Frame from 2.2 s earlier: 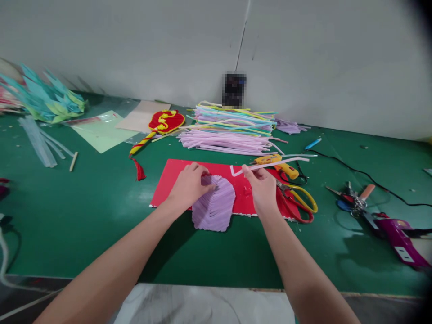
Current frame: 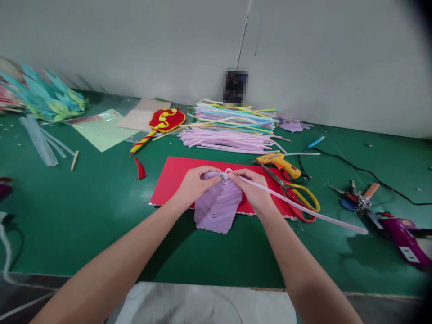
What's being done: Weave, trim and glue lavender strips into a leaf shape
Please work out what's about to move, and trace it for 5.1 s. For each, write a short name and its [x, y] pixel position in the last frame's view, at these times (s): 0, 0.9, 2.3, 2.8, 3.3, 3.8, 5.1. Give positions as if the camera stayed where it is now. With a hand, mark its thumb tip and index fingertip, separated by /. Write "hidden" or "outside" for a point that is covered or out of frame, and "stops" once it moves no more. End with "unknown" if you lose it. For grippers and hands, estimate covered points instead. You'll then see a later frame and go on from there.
woven lavender leaf: [217, 203] [217, 204] [220, 206] [219, 205] [220, 205] [220, 206] [211, 182]
long pale lavender pipe cleaner: [294, 204] [296, 206] [275, 167] stops
left hand: [222, 177]/[222, 174] [222, 178]/[221, 176] [226, 180]/[224, 175] [225, 178]/[224, 175] [224, 177]/[225, 175] [226, 178]/[224, 176] [224, 169]/[224, 165]
right hand: [230, 175]/[230, 175] [229, 176]/[229, 176] [237, 170]/[229, 174] [237, 169]/[228, 174] [237, 169]/[228, 173] [237, 168]/[228, 173] [236, 163]/[234, 163]

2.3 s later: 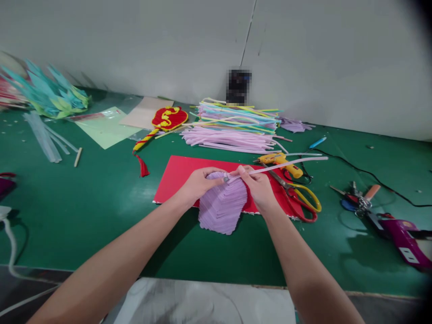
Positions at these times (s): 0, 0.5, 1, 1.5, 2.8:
woven lavender leaf: [222, 204] [221, 203] [222, 204] [222, 204] [214, 180]
left hand: [228, 179]/[226, 174] [227, 177]/[226, 174] [226, 176]/[227, 173] [228, 177]/[226, 175] [227, 168]/[227, 163]
right hand: [240, 169]/[231, 173] [239, 168]/[231, 173] [239, 168]/[231, 172] [240, 167]/[231, 172] [239, 162]/[237, 162]

